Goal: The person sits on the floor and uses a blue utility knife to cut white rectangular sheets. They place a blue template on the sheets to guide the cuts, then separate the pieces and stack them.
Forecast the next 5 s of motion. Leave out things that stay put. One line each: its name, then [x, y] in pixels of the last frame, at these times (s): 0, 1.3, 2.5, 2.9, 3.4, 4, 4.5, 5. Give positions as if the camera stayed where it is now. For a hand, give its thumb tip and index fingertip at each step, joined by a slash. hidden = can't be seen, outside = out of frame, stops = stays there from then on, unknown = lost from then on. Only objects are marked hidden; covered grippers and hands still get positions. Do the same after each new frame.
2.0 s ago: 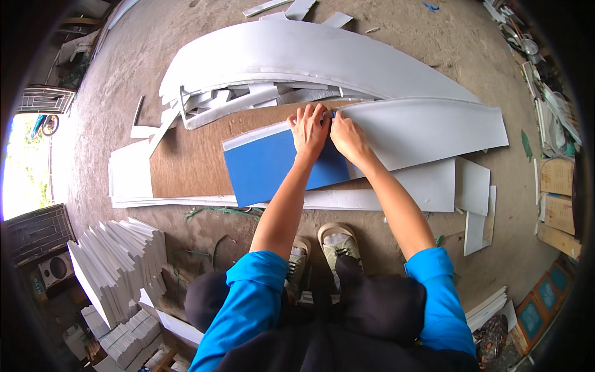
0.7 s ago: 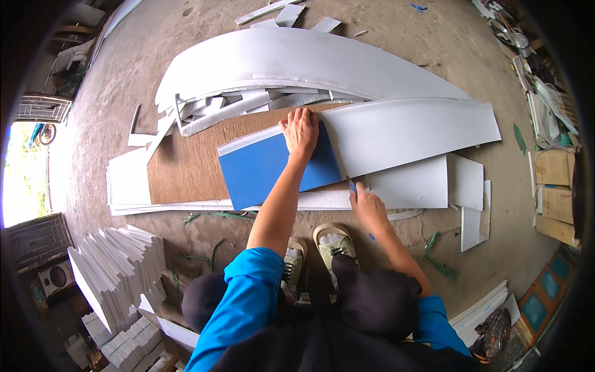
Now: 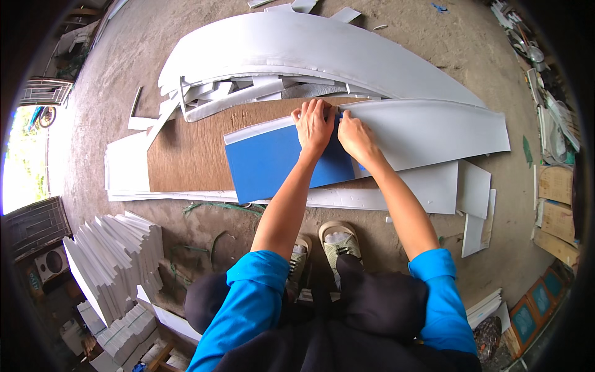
blue rectangular template: [285, 165] [287, 158] [263, 180] stops
blue utility knife: [341, 115] [368, 143] [362, 115] [376, 104] [376, 151] [361, 142] [360, 140] [373, 149]
short white rectangular sheet: [274, 126] [283, 122] [309, 156] [293, 126] [272, 131] stops
long white sheet: [428, 131] [428, 131] [434, 125] [441, 99] [464, 124] [468, 133] stops
left hand: [332, 110]/[327, 108] [351, 156]/[346, 132] [332, 123]/[325, 99] [338, 114]/[337, 94] [341, 132]/[343, 114] [342, 133]/[344, 118] [345, 130]/[343, 117] [342, 129]/[340, 115]
right hand: [345, 124]/[349, 117] [366, 147]/[369, 146] [359, 120]/[364, 117] [373, 112]/[381, 106] [375, 166]/[382, 155] [360, 154]/[367, 155] [360, 158]/[367, 151] [367, 167]/[376, 158]

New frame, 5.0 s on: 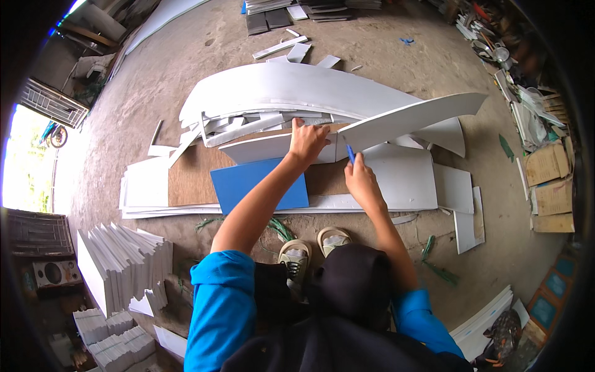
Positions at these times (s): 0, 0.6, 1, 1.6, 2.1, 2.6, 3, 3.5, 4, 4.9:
blue rectangular template: [256, 184] [256, 184] [256, 184] [256, 184] [256, 184] [256, 184] [256, 184] [256, 184] [259, 196] [280, 140]
blue utility knife: [351, 153] [367, 169] [349, 151] [344, 150] [339, 147] [337, 155] [339, 170] [356, 153] [318, 176] [348, 118]
short white rectangular sheet: [276, 149] [273, 148] [273, 148] [274, 149] [275, 150] [274, 154] [274, 154] [281, 136] [287, 138] [281, 111]
long white sheet: [411, 118] [410, 119] [409, 119] [409, 120] [410, 117] [410, 119] [399, 108] stops
left hand: [328, 144]/[325, 133] [326, 145]/[324, 132] [326, 145]/[326, 130] [327, 145]/[326, 131] [326, 147]/[324, 133] [328, 148]/[323, 137] [326, 147]/[323, 132] [276, 128]/[261, 105] [233, 206]/[219, 202] [252, 155]/[239, 147]
right hand: [348, 166]/[355, 160] [368, 184]/[373, 167] [350, 164]/[357, 160] [346, 164]/[353, 159] [344, 161]/[346, 159] [340, 163]/[342, 162] [340, 179]/[345, 175] [350, 159]/[357, 163] [311, 189]/[316, 184] [340, 130]/[344, 125]

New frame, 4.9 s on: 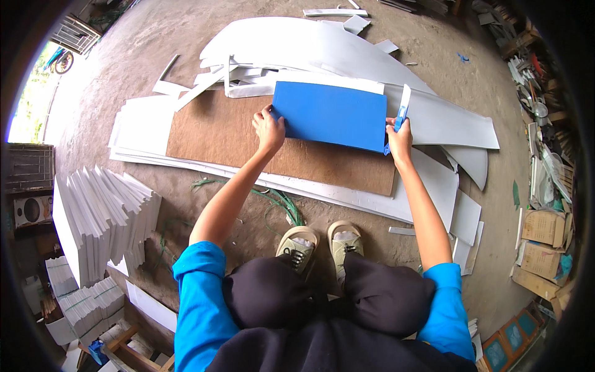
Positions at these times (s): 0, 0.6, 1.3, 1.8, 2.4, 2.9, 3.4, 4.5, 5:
blue rectangular template: [330, 115] [326, 118] [325, 155] [308, 145] [323, 144] [324, 145] [302, 143] [292, 151] [292, 149]
blue utility knife: [401, 115] [396, 112] [401, 151] [438, 138] [400, 118] [398, 121] [363, 98] [361, 138] [361, 138]
short white rectangular sheet: [331, 81] [327, 81] [326, 135] [349, 116] [373, 116] [336, 97] [347, 138] [325, 126] [326, 121]
left hand: [281, 119]/[268, 106] [277, 113]/[263, 110] [276, 162]/[261, 146] [267, 122]/[264, 91] [305, 120]/[305, 89] [283, 116]/[243, 78] [275, 123]/[260, 102] [276, 164]/[266, 147] [277, 164]/[267, 146]
right hand: [387, 125]/[394, 121] [382, 120]/[389, 117] [380, 161]/[393, 150] [415, 137]/[428, 128] [361, 129]/[383, 113] [361, 128]/[386, 116] [346, 98]/[356, 102] [324, 149]/[329, 125] [324, 148]/[328, 124]

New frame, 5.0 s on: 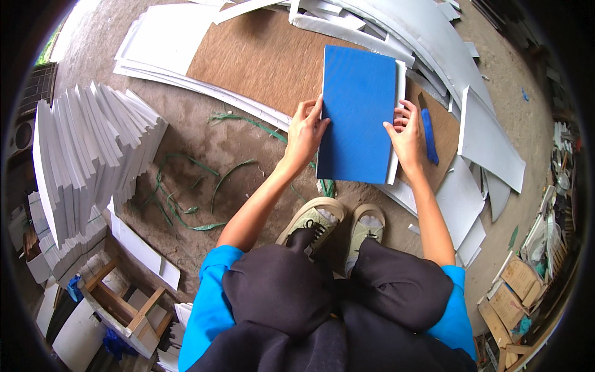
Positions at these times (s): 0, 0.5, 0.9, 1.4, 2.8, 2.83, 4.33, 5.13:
blue utility knife: [429, 132] [429, 132] [429, 132] [426, 121] [397, 76] [395, 73] [389, 62] [394, 170]
short white rectangular sheet: [401, 98] [400, 98] [399, 96] [394, 121] [397, 147] [398, 146] [394, 133] [390, 112]
left hand: [328, 122]/[324, 97] [325, 121]/[322, 97] [323, 124]/[320, 98] [371, 96]/[382, 52] [377, 94]/[375, 62] [377, 94]/[375, 62] [375, 91]/[376, 62] [374, 88]/[377, 72]
right hand: [386, 124]/[402, 101] [385, 124]/[402, 101] [383, 124]/[399, 101] [420, 136]/[434, 123] [391, 89]/[396, 85] [390, 86]/[395, 83] [388, 70]/[391, 71] [395, 181]/[395, 179]

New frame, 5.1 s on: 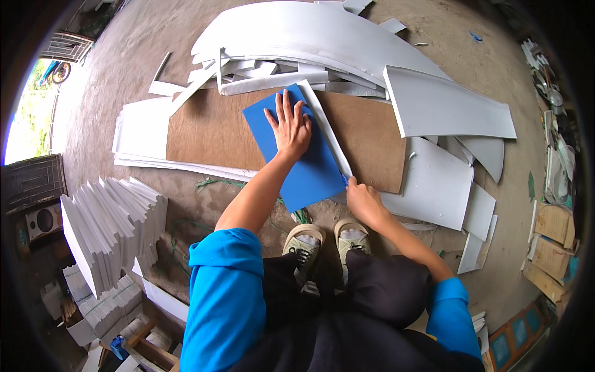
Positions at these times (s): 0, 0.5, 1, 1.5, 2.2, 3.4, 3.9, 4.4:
blue rectangular template: [295, 149] [297, 149] [295, 149] [293, 148] [289, 134] [285, 128] [285, 129] hidden
blue utility knife: [347, 180] [307, 87] [305, 99] [343, 172] [338, 156] [351, 153] [295, 78] [311, 104]
short white rectangular sheet: [326, 130] [336, 147] [331, 137] [325, 126] [319, 113] [318, 114] [328, 126] hidden
right hand: [354, 190]/[355, 188] [309, 94]/[315, 93] [309, 107]/[316, 112] [345, 179]/[352, 178] [341, 164]/[347, 162] [352, 162]/[358, 157] [296, 81]/[305, 81] [316, 114]/[320, 114]

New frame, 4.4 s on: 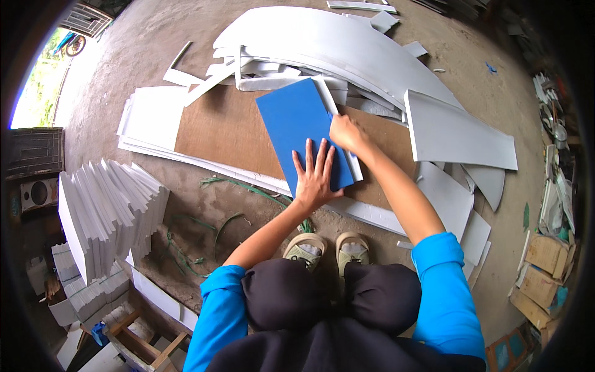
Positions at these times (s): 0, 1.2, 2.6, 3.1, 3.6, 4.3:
blue rectangular template: hidden hidden [304, 138] [309, 138] [306, 140] [278, 144]
blue utility knife: [332, 116] [361, 192] [351, 163] [371, 184] [337, 79] [379, 81]
right hand: [336, 127]/[339, 127] [364, 201]/[369, 198] [353, 171]/[357, 170] [369, 185]/[374, 185] [328, 94]/[339, 88] [363, 92]/[376, 83]

